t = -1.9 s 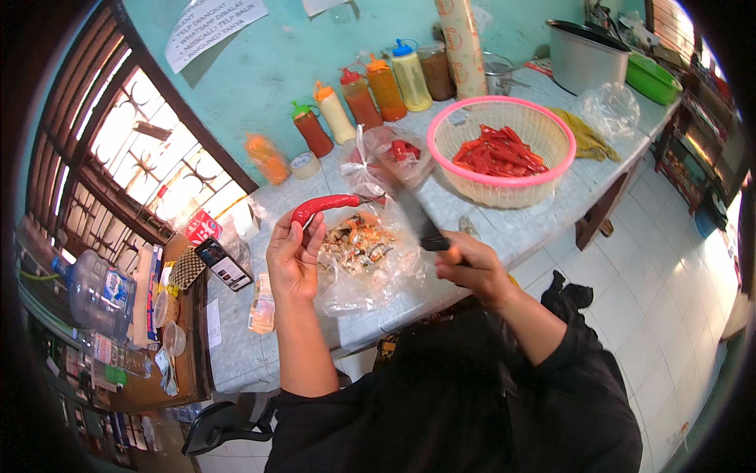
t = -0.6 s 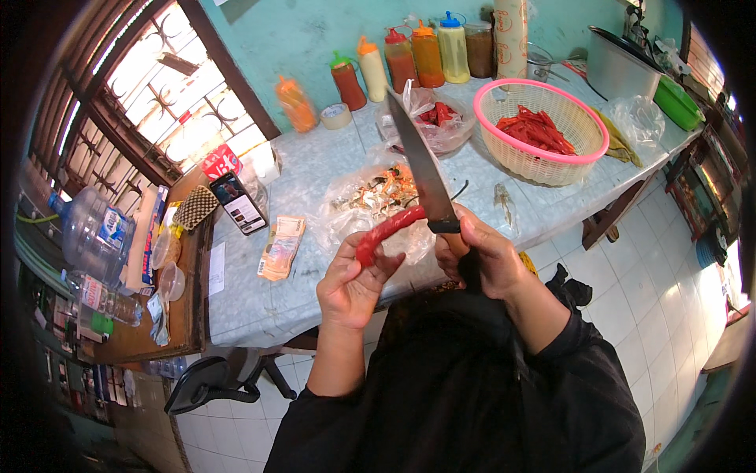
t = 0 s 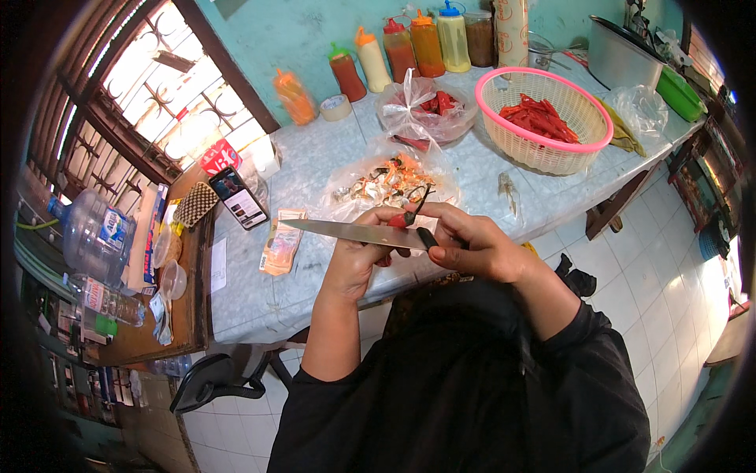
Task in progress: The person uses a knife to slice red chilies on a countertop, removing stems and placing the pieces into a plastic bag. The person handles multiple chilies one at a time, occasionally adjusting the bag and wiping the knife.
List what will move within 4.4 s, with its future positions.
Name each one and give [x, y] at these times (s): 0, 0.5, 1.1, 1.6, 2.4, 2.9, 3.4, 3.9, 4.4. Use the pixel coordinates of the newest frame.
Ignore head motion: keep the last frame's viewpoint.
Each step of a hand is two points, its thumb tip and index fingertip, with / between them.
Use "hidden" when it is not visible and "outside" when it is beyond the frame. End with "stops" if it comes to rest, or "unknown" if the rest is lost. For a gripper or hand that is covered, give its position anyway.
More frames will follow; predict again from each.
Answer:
kitchen knife with black handle: [387, 236] [391, 227] [396, 237] [392, 229] [386, 228] [389, 215] [395, 214] [385, 211] [381, 205]
large red chili pepper: [395, 223] [397, 218] [397, 228] [389, 249] [378, 245] [382, 234] [394, 229] [370, 222] [376, 221]
left hand: [397, 233]/[400, 218] [403, 232]/[396, 214] [404, 235]/[401, 226] [409, 238]/[398, 231] [400, 240]/[395, 231] [399, 236]/[395, 220] [402, 235]/[392, 234] [393, 224]/[383, 222] [386, 220]/[373, 223]
right hand: [431, 255]/[415, 211] [431, 258]/[420, 205] [433, 263]/[416, 213] [428, 259]/[411, 219] [428, 254]/[405, 224] [426, 241]/[406, 218] [427, 233]/[405, 221] [420, 230]/[399, 218] [394, 205]/[381, 213]

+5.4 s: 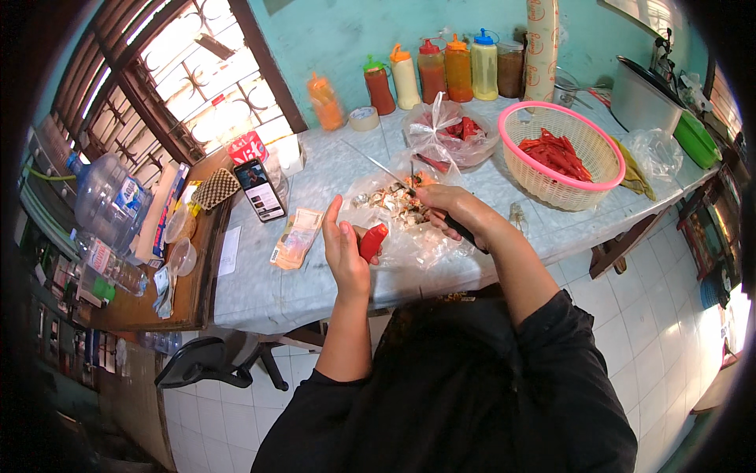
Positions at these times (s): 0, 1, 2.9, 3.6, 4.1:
kitchen knife with black handle: [416, 195] [396, 294] [411, 257] [403, 269] [404, 263]
large red chili pepper: [372, 241] [409, 249] [413, 243] [419, 261] [423, 269]
left hand: [341, 220]/[342, 197] [373, 215]/[398, 203] [389, 202]/[392, 192] [405, 199]/[417, 210] [378, 203]/[407, 212]
right hand: [420, 190]/[428, 207] [434, 310]/[418, 253] [436, 286]/[424, 251] [433, 288]/[420, 251] [436, 288]/[419, 257]

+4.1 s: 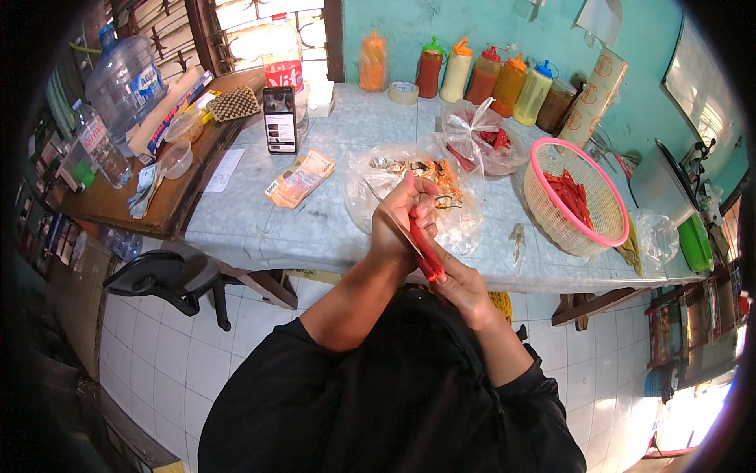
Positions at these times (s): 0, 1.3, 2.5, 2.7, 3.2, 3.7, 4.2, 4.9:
kitchen knife with black handle: [409, 239] [400, 244] [401, 214] [397, 206] [436, 151] [446, 174] [463, 175] [457, 182]
large red chili pepper: [425, 251] [424, 263] [427, 231] [423, 227] [447, 174] [433, 183] [436, 179] [427, 179]
left hand: [405, 171]/[430, 191] [382, 165]/[425, 190] [394, 141]/[425, 161] [376, 140]/[417, 156] [436, 155]/[453, 152] [435, 181]/[444, 170] [429, 190]/[440, 172] [430, 174]/[443, 160]
right hand: [434, 273]/[423, 238] [432, 282]/[420, 245] [431, 254]/[411, 220] [423, 244]/[409, 207] [452, 190]/[456, 159] [464, 184]/[452, 209] [485, 179]/[465, 200] [478, 186]/[454, 205]

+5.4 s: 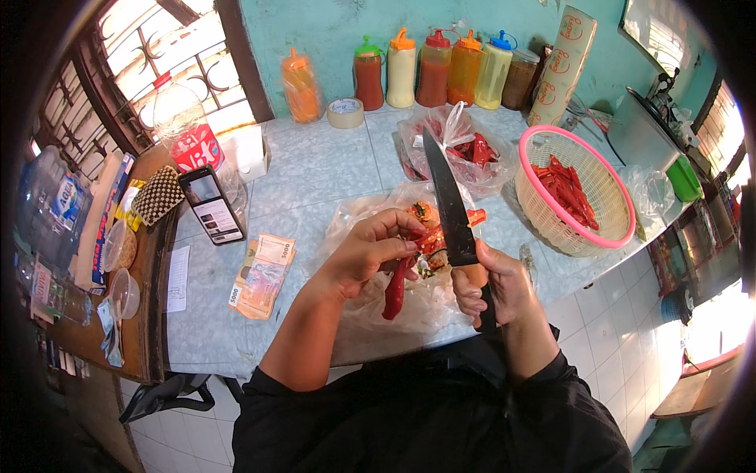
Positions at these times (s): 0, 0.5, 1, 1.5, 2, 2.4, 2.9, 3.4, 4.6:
kitchen knife with black handle: [457, 232] [465, 242] [461, 276] [461, 266] [470, 265] [461, 267] [465, 270] [461, 263] [459, 271]
large red chili pepper: [419, 245] [407, 224] [408, 222] [415, 220] [399, 208] [404, 216] [406, 221] [416, 241] [406, 232]
left hand: [413, 248]/[423, 232] [398, 214]/[407, 207] [388, 218]/[394, 196] [389, 208]/[394, 201] [375, 202]/[378, 193] [379, 205]/[380, 195] [382, 207]/[387, 199] [394, 214]/[394, 217] [394, 234]/[387, 220]
right hand: [486, 235]/[449, 249] [486, 255]/[462, 247] [483, 294]/[479, 289] [481, 286]/[483, 278] [488, 281]/[488, 273] [488, 290]/[487, 283] [488, 285]/[482, 279] [488, 287]/[486, 280] [483, 291]/[482, 284]

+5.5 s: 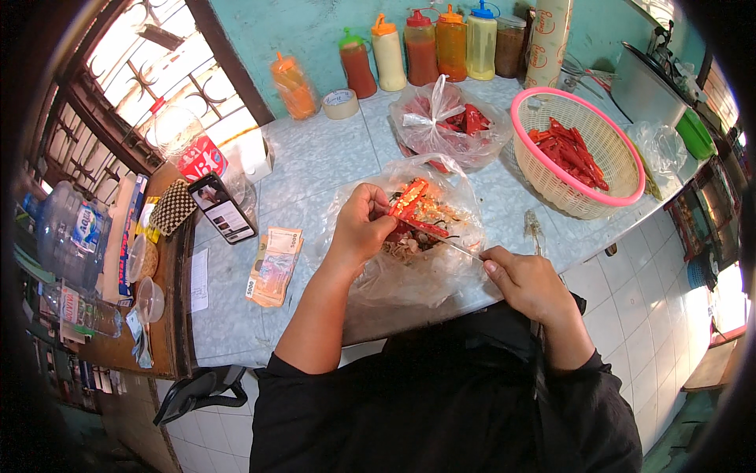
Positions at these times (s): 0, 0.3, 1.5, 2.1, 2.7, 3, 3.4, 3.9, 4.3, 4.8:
kitchen knife with black handle: [458, 248] [474, 243] [464, 244] [470, 248] [472, 250] [479, 245] [471, 249] [473, 251] stops
large red chili pepper: [405, 212] [407, 218] [405, 220] [409, 219] stops
left hand: [395, 218]/[387, 203] [395, 222]/[388, 206] [394, 222]/[388, 209] [392, 223]/[390, 204] [397, 225]/[395, 208] [400, 227]/[398, 207] [404, 224]/[396, 193] stops

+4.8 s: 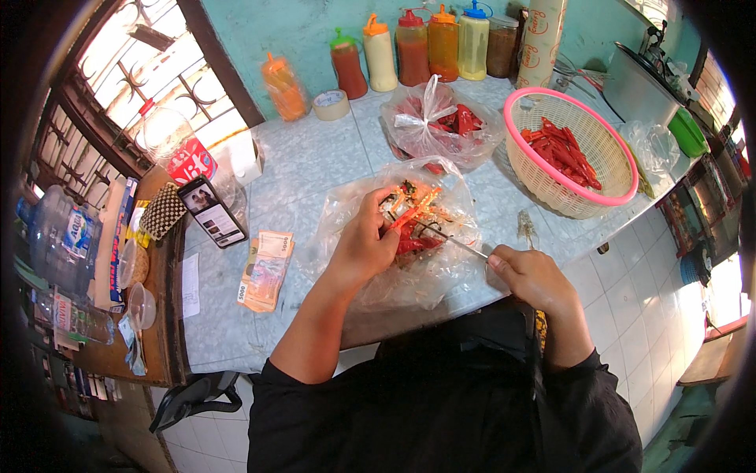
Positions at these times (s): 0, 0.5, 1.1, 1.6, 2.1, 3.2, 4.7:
kitchen knife with black handle: [471, 250] [477, 238] [479, 238] [479, 257] [490, 240] [484, 245] [489, 234]
right hand: [496, 258]/[498, 264] [500, 249]/[502, 253] [504, 244]/[507, 248] [502, 263]/[508, 269] [510, 246]/[516, 260] [503, 249]/[513, 257] [507, 243]/[514, 249]

